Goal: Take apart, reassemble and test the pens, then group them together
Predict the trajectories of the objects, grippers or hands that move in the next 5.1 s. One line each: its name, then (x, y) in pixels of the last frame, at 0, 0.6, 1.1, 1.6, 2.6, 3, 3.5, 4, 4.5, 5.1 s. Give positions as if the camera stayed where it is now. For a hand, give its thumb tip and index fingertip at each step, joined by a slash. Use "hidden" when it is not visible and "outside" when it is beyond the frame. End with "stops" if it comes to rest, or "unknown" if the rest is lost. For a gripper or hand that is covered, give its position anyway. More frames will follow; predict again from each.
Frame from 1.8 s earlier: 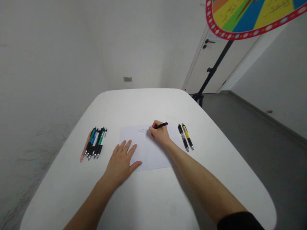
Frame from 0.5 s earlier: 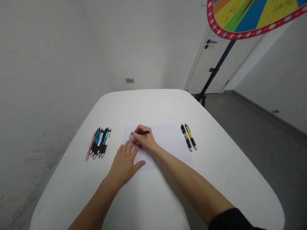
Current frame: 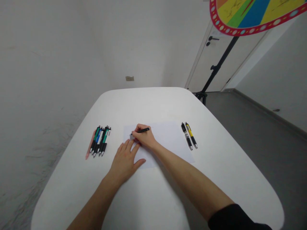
black pen: (141, 131) (142, 131) (143, 131) (144, 130) (183, 136) (195, 126) (180, 129) (182, 129) (182, 129) (187, 135)
left hand: (143, 158)/(139, 145) (144, 158)/(140, 145) (144, 158)/(139, 145) (144, 157)/(139, 145) (143, 158)/(139, 144) (143, 158)/(139, 144) (143, 158)/(140, 144) (143, 158)/(140, 144) (143, 157)/(140, 144) (106, 141)/(101, 143)
right hand: (133, 132)/(136, 134) (134, 133)/(136, 135) (134, 133)/(136, 134) (135, 132)/(137, 133) (200, 122)/(188, 135) (192, 120)/(190, 118) (183, 134)/(178, 129) (184, 133)/(181, 132) (183, 132)/(182, 132) (174, 134)/(175, 133)

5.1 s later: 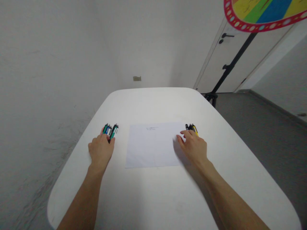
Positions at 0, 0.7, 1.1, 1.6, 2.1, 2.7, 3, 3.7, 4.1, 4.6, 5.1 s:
green pen (barrel): (113, 133) (130, 132) (156, 149) (166, 147) (163, 148) (166, 146) (166, 146) (166, 146) (166, 146) (167, 146) (170, 145)
left hand: (113, 138)/(108, 140) (128, 138)/(125, 141) (153, 152)/(147, 153) (149, 152)/(147, 153) (141, 148)/(146, 157) (147, 151)/(149, 151) (148, 150)/(149, 150) (147, 149)/(148, 153) (148, 151)/(149, 151) stops
right hand: (179, 135)/(180, 134) (166, 140)/(167, 138) (156, 149)/(154, 146) (160, 145)/(160, 147) (159, 145)/(159, 148) (160, 144)/(161, 147) (160, 144)/(161, 147) (160, 144)/(161, 147) (160, 144)/(161, 147) (161, 143)/(162, 146) (159, 147)/(164, 145)

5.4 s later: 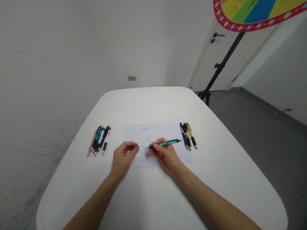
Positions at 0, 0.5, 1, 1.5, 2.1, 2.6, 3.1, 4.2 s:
green pen (barrel): (165, 144) (165, 143) (165, 144) (164, 144) (162, 146) (165, 147) (165, 147) (171, 142)
small metal pen spring: hidden hidden hidden hidden hidden (143, 151) (143, 151) (138, 145)
thin ink refill: hidden hidden hidden hidden hidden (145, 151) (146, 151) (149, 144)
left hand: (138, 148)/(136, 146) (133, 145)/(133, 143) (131, 149)/(134, 148) (135, 147)/(136, 143) (143, 152)/(143, 153) (141, 151)/(142, 152) (141, 151)/(143, 151) (134, 147)/(134, 148)
right hand: (153, 145)/(158, 144) (154, 144)/(158, 144) (154, 144)/(158, 144) (154, 144)/(157, 144) (147, 154)/(152, 148) (149, 152)/(154, 148) (149, 152)/(155, 149) (158, 144)/(163, 141)

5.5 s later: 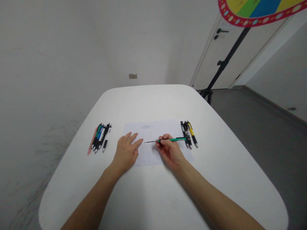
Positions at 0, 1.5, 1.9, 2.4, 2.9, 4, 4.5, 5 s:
green pen (barrel): (172, 140) (171, 140) (170, 141) (172, 140) (172, 140) (172, 139) (166, 143) (159, 144)
thin ink refill: (151, 142) (150, 144) (148, 145) (145, 143) (141, 142) stops
left hand: (135, 148)/(143, 141) (139, 146)/(139, 142) (141, 147)/(143, 148) (132, 144)/(133, 145) (136, 148)/(141, 149) (142, 152)/(142, 156) (144, 151)/(144, 148) (145, 152)/(147, 152)
right hand: (160, 141)/(165, 138) (158, 142)/(163, 140) (156, 145)/(161, 141) (158, 142)/(164, 139) (159, 142)/(164, 139) (158, 141)/(163, 139) (156, 147)/(157, 143) (150, 150)/(153, 147)

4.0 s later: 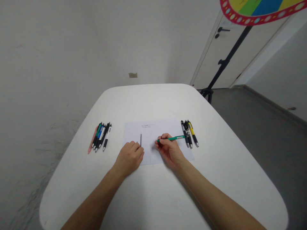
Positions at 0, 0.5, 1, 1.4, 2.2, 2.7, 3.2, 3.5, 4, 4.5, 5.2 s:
green pen (barrel): (172, 139) (167, 142) (160, 144) (160, 140) (168, 136) (166, 136) (164, 135) (162, 136) (156, 140) (161, 134) (159, 135)
left hand: (142, 151)/(142, 155) (144, 150)/(145, 147) (145, 151)/(147, 151) (141, 149)/(142, 150) (139, 146)/(140, 147) (146, 148)/(146, 150) (143, 149)/(146, 150) (144, 148)/(147, 149) (146, 150)/(149, 148) (146, 150)/(148, 148) (147, 153)/(150, 150)
right hand: (158, 140)/(164, 138) (156, 147)/(157, 142) (151, 149)/(153, 146) (156, 141)/(158, 140) (162, 137)/(165, 136) (160, 137)/(163, 136) (159, 136)/(160, 132) (158, 136)/(157, 131) (154, 145)/(152, 136) (156, 140)/(157, 129) (156, 141)/(154, 137)

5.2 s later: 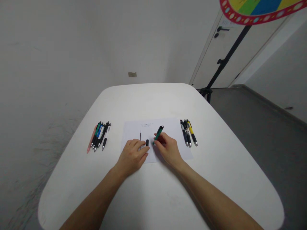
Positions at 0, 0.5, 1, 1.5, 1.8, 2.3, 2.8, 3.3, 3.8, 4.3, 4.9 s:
green pen (barrel): (158, 134) (162, 131) (166, 130) (157, 136) (156, 138) (156, 138) (157, 140) stops
left hand: (146, 152)/(149, 149) (147, 153)/(150, 149) (146, 154)/(149, 148) (146, 153)/(149, 148) (146, 153)/(149, 148) (140, 147)/(141, 145) (124, 139)/(126, 139) stops
right hand: (155, 141)/(153, 136) (156, 137)/(157, 132) (162, 135)/(162, 129) (159, 144)/(154, 141) (158, 144)/(155, 141) (160, 142)/(157, 137) (162, 139)/(160, 138) stops

